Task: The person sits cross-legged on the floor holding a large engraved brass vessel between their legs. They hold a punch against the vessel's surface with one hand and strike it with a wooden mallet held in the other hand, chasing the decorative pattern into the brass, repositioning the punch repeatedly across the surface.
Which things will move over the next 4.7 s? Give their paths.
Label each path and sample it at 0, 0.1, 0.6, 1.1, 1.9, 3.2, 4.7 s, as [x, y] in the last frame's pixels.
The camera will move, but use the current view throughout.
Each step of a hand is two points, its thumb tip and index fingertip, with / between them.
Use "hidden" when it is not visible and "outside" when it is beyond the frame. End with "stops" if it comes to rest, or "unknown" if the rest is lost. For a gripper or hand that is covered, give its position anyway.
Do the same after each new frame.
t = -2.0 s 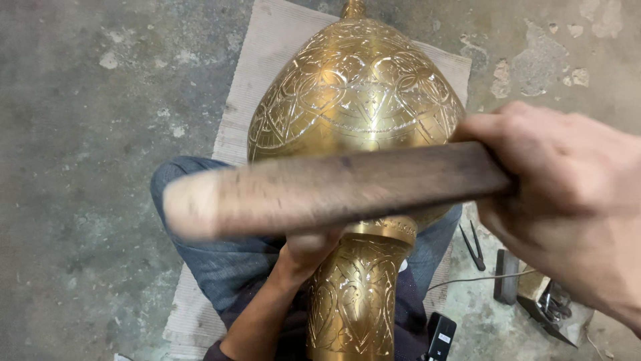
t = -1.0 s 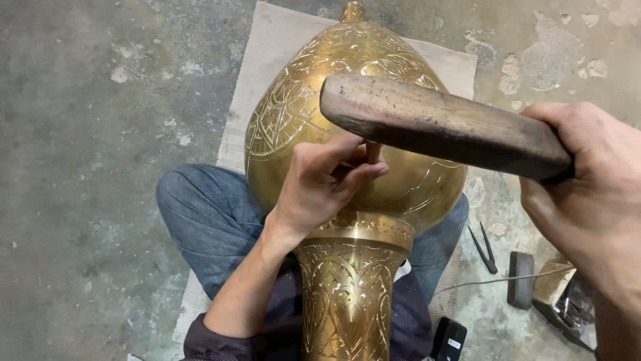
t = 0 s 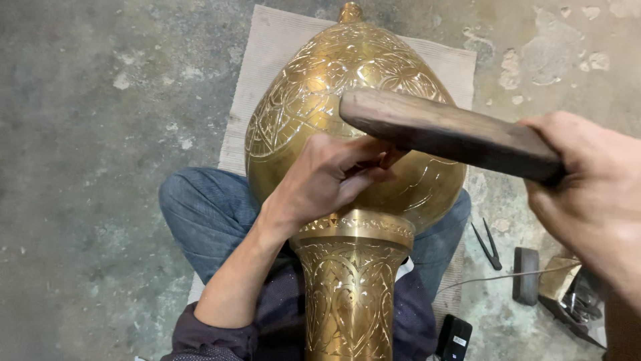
wooden mallet stick: [453, 134] [555, 96] [470, 138] [605, 148] [555, 169] [461, 187] [579, 225]
orange metal punch: [393, 156] [398, 151] [401, 156] [398, 169] [407, 176] [398, 190] [390, 207]
left hand: [392, 173]/[402, 146] [392, 173]/[403, 148] [393, 175]/[411, 153] [389, 189]/[412, 165] [395, 190]/[410, 178] [388, 198]/[408, 191] [376, 204]/[398, 207]
right hand: [525, 159]/[519, 134] [523, 164]/[532, 133] [513, 155]/[520, 147] [511, 180]/[539, 163] [505, 191]/[520, 179] [498, 210]/[500, 198] [494, 230]/[501, 224]

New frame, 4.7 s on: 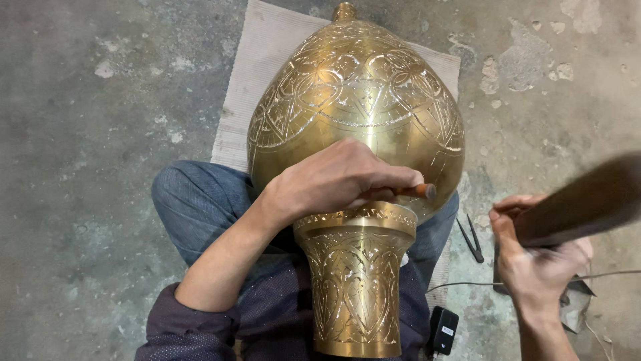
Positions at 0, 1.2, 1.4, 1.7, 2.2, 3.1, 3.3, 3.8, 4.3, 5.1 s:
wooden mallet stick: [581, 206] [497, 231] [497, 239] [491, 244] [465, 221] [584, 263] [488, 234] [475, 237] [463, 238] [468, 240]
orange metal punch: [417, 191] [492, 186] [496, 192] [489, 187] [505, 198] [502, 207] [479, 209] [480, 216] [490, 227] [486, 230]
left hand: [404, 188]/[424, 191] [485, 203]/[501, 180] [488, 207]/[512, 178] [484, 204]/[502, 179] [496, 212]/[511, 192] [485, 211]/[511, 198] [467, 203]/[495, 202] [471, 201]/[485, 209] [486, 220]/[490, 221] [491, 232]/[490, 228]
right hand: [503, 213]/[510, 208] [463, 250]/[469, 247] [459, 251]/[467, 250] [450, 258]/[459, 250] [468, 260]/[479, 244] [524, 259]/[532, 264] [505, 261]/[522, 257] [477, 262]/[489, 264] [447, 261]/[457, 263] [442, 258]/[451, 257]

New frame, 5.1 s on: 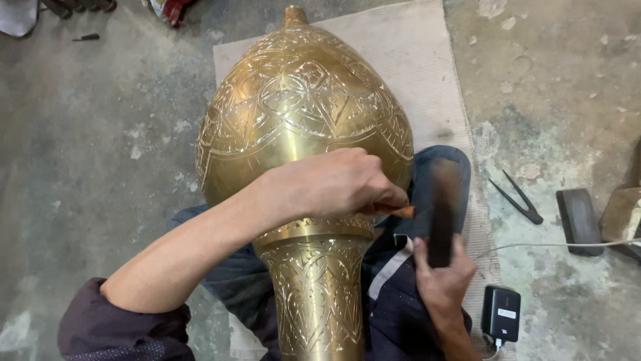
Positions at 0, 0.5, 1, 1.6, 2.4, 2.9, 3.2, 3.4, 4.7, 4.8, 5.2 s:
wooden mallet stick: [443, 214] [434, 225] [432, 204] [504, 145] [445, 138] [359, 138] [323, 176] [328, 149] [281, 214] [286, 197] [355, 136]
orange metal punch: [399, 211] [395, 216] [316, 164] [325, 170] [318, 176] [303, 186] [293, 202] [292, 196] hidden hidden [166, 191]
left hand: [399, 212]/[409, 206] [392, 216]/[398, 209] [325, 182]/[330, 166] [318, 184]/[331, 163] [308, 196]/[316, 175] [300, 202]/[302, 189] [299, 203]/[297, 189] [299, 204]/[292, 195] [299, 209]/[298, 206] [299, 208]/[294, 207] [194, 189]/[175, 182]
right hand: [415, 242]/[426, 238] [406, 244]/[417, 250] [417, 239]/[431, 225] [439, 204]/[456, 189] [442, 176]/[445, 155] [396, 162]/[387, 126] [409, 174]/[392, 149] [414, 180]/[394, 152] [378, 185]/[352, 163] [385, 185]/[356, 159] [405, 173]/[400, 136]

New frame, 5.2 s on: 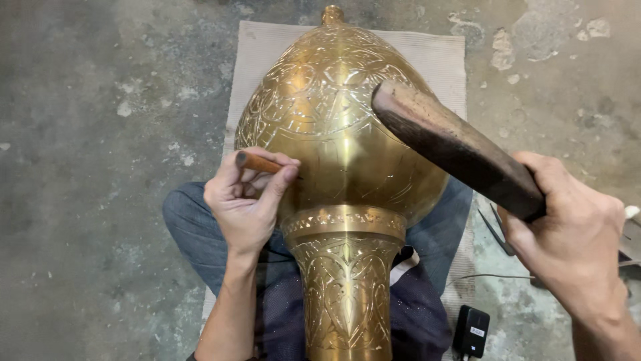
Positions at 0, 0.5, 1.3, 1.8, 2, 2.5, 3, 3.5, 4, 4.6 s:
wooden mallet stick: [459, 150] [444, 153] [426, 165] [494, 172] [572, 176] [535, 198] [467, 208] [445, 209] [438, 211] [436, 169]
orange metal punch: [260, 163] [338, 165] [355, 175] [380, 176] [388, 182] [392, 193] [393, 198] [390, 207] [389, 212] [287, 170]
left hand: [288, 168]/[274, 156] [348, 180]/[345, 158] [359, 187]/[367, 167] [367, 184]/[383, 176] [367, 188]/[386, 183] [375, 189]/[398, 191] [378, 194]/[407, 196] [377, 203]/[397, 204] [367, 197]/[402, 203] [303, 184]/[301, 167]
right hand: [504, 193]/[514, 160] [480, 198]/[489, 162] [510, 193]/[497, 157] [489, 205]/[495, 197] [483, 209]/[501, 208] [471, 219]/[491, 203] [462, 226]/[475, 217] [458, 229]/[468, 220] [453, 227]/[466, 216] [448, 209]/[468, 182]

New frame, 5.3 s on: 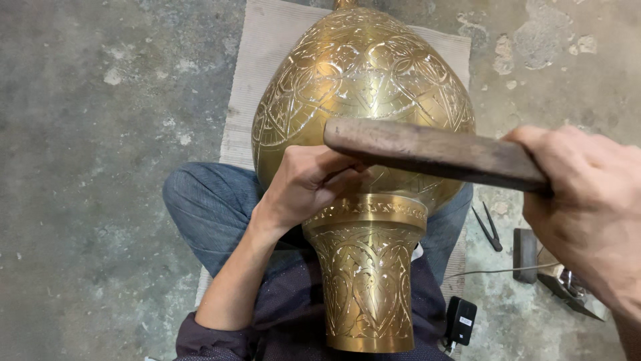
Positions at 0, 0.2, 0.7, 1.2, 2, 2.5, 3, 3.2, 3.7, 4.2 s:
wooden mallet stick: [439, 153] [427, 148] [400, 138] [347, 120] [316, 169] [329, 173] [399, 147] [474, 75] [488, 86] [482, 107]
orange metal punch: [356, 168] [356, 166] [349, 161] [333, 171] hidden hidden hidden [357, 126] [395, 118] [414, 129]
left hand: [365, 176]/[371, 159] [360, 171]/[369, 158] [356, 170]/[356, 160] [353, 172]/[344, 168] [339, 180]/[333, 176] [347, 190]/[338, 179] [324, 158]/[315, 162] [376, 149]/[370, 138] [401, 139]/[402, 108] [412, 148]/[424, 118]
right hand: [516, 159]/[511, 136] [515, 155]/[514, 114] [512, 142]/[497, 115] [491, 128]/[470, 95] [461, 144]/[433, 113] [475, 135]/[442, 106] [523, 123]/[504, 106] [557, 108]/[561, 76] [550, 120]/[553, 84] [560, 128]/[563, 101]

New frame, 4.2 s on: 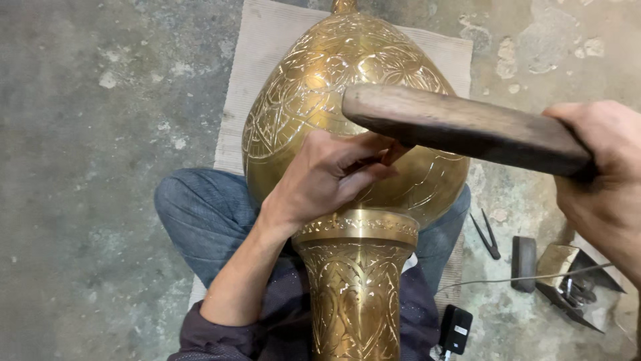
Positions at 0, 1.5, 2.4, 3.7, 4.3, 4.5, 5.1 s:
wooden mallet stick: [468, 128] [605, 138] [548, 152] [589, 176] [542, 164] [502, 164] [536, 88]
orange metal punch: [395, 152] [409, 161] [408, 170] [405, 183] [404, 187] [341, 147] [335, 137]
left hand: [393, 171]/[404, 142] [399, 187]/[423, 158] [396, 184]/[408, 175] [390, 197]/[405, 184] [388, 197]/[406, 185] [349, 162]/[356, 143] [347, 160]/[342, 117]
right hand: [547, 153]/[548, 126] [523, 179]/[546, 163] [511, 194]/[515, 184] [506, 202]/[534, 185] [504, 205]/[522, 188] [507, 202]/[531, 172] [528, 165]/[546, 146]

